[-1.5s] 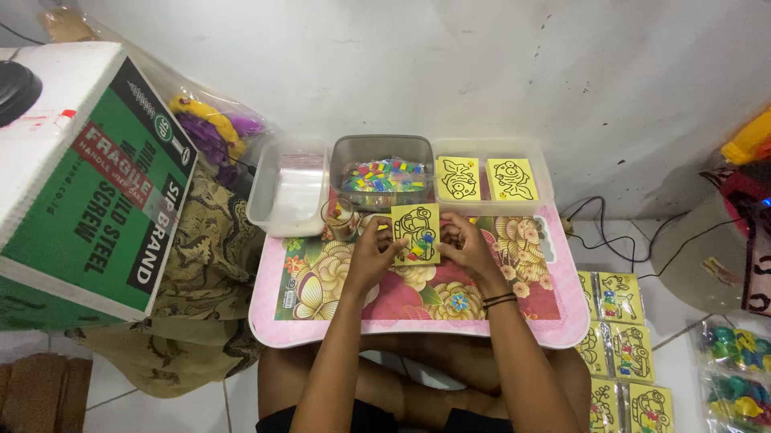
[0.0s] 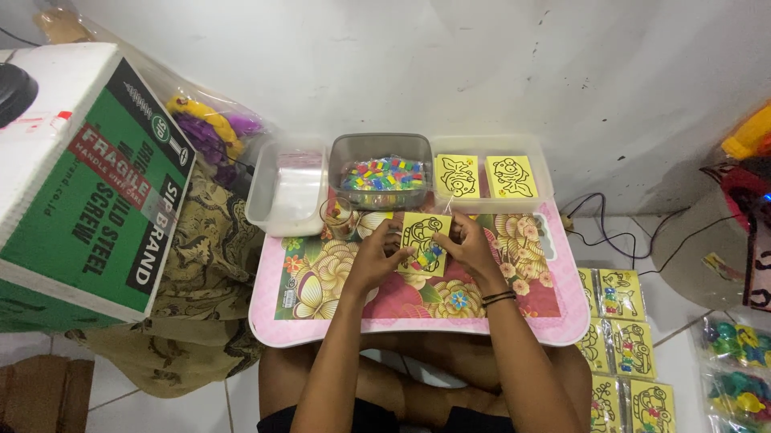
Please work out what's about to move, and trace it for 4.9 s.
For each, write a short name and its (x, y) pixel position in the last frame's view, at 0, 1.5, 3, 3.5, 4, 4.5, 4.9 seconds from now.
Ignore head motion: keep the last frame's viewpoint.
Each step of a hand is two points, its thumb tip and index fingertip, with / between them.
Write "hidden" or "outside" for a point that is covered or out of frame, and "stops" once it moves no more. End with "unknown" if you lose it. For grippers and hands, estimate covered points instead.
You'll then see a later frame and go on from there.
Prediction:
yellow car picture card in a clear bag with colored pieces: (424, 244) (419, 248) (420, 257) (420, 281) (423, 280) (419, 266) (420, 257)
left hand: (413, 248)/(407, 230) (395, 232)/(396, 228) (399, 233)/(400, 226) (409, 249)/(409, 227) (408, 249)/(408, 224) (399, 238)/(393, 217) (402, 235)/(399, 221)
right hand: (431, 235)/(432, 224) (441, 232)/(440, 225) (440, 222)/(441, 218) (434, 236)/(450, 194) (441, 227)/(451, 201) (442, 225)/(450, 197) (432, 237)/(433, 219)

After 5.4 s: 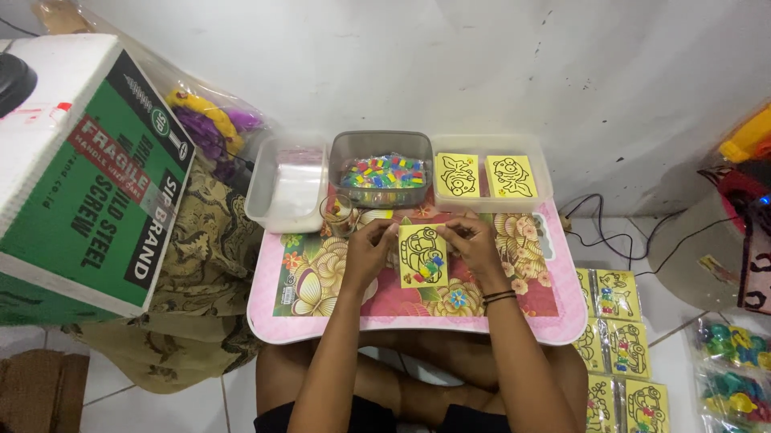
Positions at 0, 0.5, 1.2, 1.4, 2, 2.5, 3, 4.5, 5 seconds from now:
left hand: (397, 226)/(401, 224) (397, 225)/(402, 235) (405, 236)/(403, 242) (406, 235)/(404, 241) (405, 235)/(405, 242) (405, 235)/(406, 241) (407, 236)/(407, 242) (402, 229)/(402, 233) (402, 230)/(400, 234)
right hand: (438, 228)/(442, 229) (446, 220)/(445, 227) (437, 228)/(437, 213) (430, 238)/(431, 197) (429, 241)/(433, 200) (430, 243)/(432, 201) (433, 244)/(435, 205) (438, 229)/(439, 207) (442, 223)/(440, 223)

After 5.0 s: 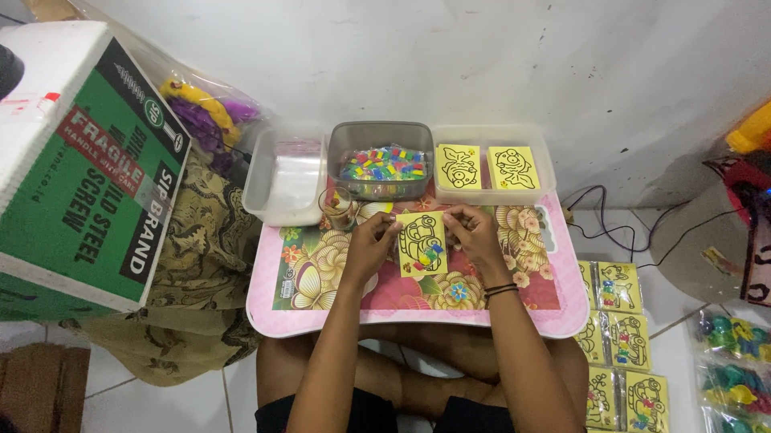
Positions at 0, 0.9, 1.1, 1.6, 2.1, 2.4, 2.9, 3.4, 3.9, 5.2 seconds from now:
yellow car picture card in a clear bag with colored pieces: (422, 244) (419, 246) (420, 246) (419, 248) (422, 247) (424, 244) (423, 236) (429, 232) (453, 243) outside
left hand: (402, 223)/(400, 228) (399, 219)/(401, 231) (400, 219)/(401, 230) (398, 220)/(399, 233) (400, 220)/(401, 234) (402, 226)/(400, 227) (399, 222)/(400, 222) (402, 226)/(403, 234) (397, 226)/(400, 237) (412, 235)/(410, 248)
right hand: (443, 216)/(441, 216) (444, 215)/(441, 215) (444, 215)/(442, 217) (444, 215)/(440, 213) (437, 222)/(442, 226) (442, 218)/(448, 224) (438, 222)/(444, 221) (447, 214)/(452, 211) (469, 225)/(475, 221) outside

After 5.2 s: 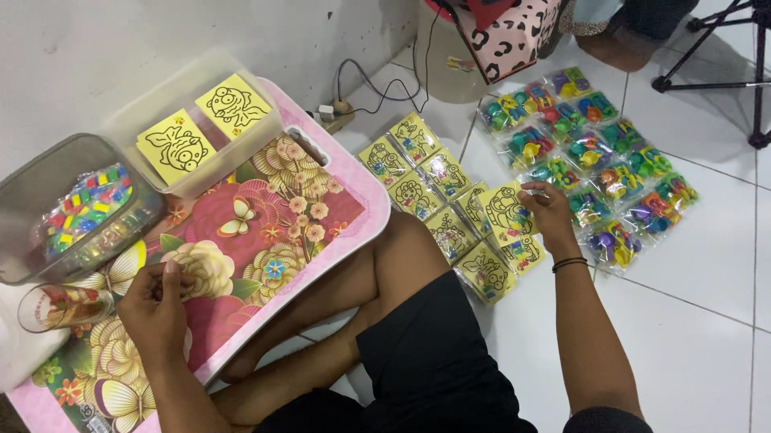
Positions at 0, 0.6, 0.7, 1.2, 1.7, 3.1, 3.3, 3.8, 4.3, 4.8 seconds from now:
yellow car picture card in a clear bag with colored pieces: (510, 213) (470, 194) (459, 184) (439, 174) stops
left hand: (169, 263)/(183, 275) (170, 265)/(182, 278) (167, 265)/(181, 278) (157, 265)/(170, 276) (156, 267)/(167, 275) (156, 266)/(171, 275) stops
right hand: (519, 193)/(522, 189) (481, 171)/(480, 172) (468, 162)/(469, 165) (446, 153)/(449, 152) (424, 178)/(430, 152) (430, 191)/(423, 165) (431, 192)/(419, 168) (431, 188)/(423, 165) (422, 214)/(406, 190) (424, 209)/(405, 188)

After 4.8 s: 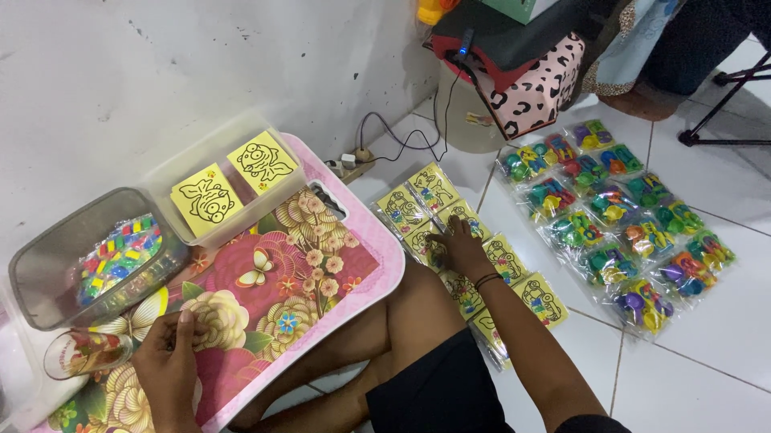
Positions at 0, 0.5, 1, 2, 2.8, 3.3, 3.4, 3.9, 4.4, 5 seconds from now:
right hand: (446, 257)/(428, 235) (437, 255)/(431, 235) (441, 269)/(428, 238) (442, 269)/(434, 233) (443, 269)/(438, 230) (443, 243)/(431, 220) (425, 237)/(420, 209) (396, 216)/(418, 183) (398, 217)/(417, 183) (408, 203)/(424, 176)

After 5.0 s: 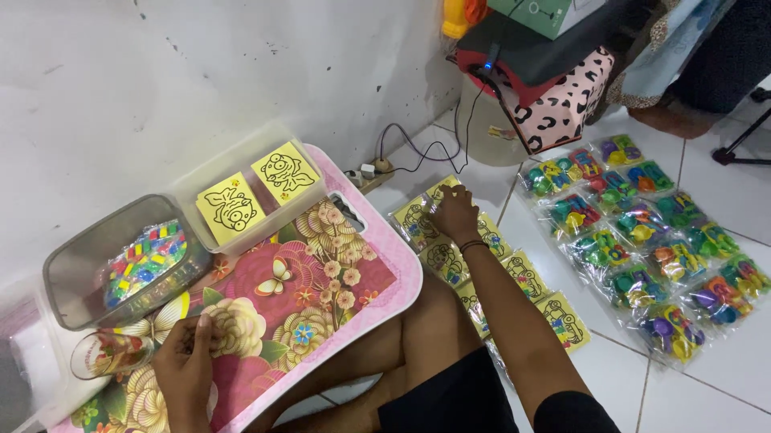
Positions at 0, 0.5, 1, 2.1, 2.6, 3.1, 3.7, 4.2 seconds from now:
empty clear plastic bag: hidden hidden hidden hidden hidden hidden (60, 349) (2, 296)
left hand: (204, 316)/(216, 328) (202, 320)/(215, 330) (211, 319)/(220, 323) (70, 348)/(70, 349) (94, 356)/(90, 354) (98, 356)/(85, 363) (60, 353)/(39, 343) outside/(7, 334)
right hand: (426, 215)/(443, 188) (354, 212)/(351, 201) (231, 297)/(235, 286) (281, 268)/(256, 257) (267, 276)/(257, 272) (269, 274)/(263, 272) (269, 273)/(267, 268) (268, 267)/(265, 264)

